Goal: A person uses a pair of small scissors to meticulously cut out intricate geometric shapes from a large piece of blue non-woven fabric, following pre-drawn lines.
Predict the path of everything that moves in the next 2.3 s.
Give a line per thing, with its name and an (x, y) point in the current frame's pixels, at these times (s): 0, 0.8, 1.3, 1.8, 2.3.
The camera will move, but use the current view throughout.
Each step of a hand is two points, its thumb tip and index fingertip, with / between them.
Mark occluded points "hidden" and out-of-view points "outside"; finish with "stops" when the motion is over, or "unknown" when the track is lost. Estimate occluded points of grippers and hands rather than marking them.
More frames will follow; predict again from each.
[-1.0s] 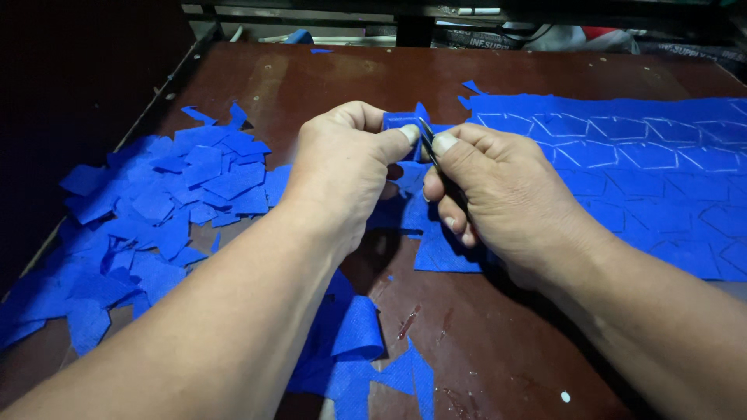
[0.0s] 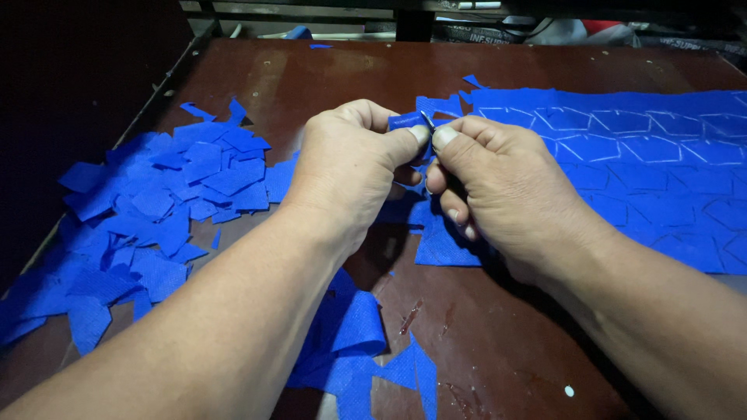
small black scissors: (439, 146) (437, 150) (435, 150) (480, 167) (448, 174)
left hand: (426, 129)/(410, 134) (417, 133)/(401, 133) (422, 135)/(404, 137) (397, 125)/(393, 129) (403, 130)/(404, 116)
right hand: (436, 130)/(433, 163) (433, 136)/(424, 152) (434, 135)/(431, 155) (474, 119)/(451, 125) (443, 146)/(412, 152)

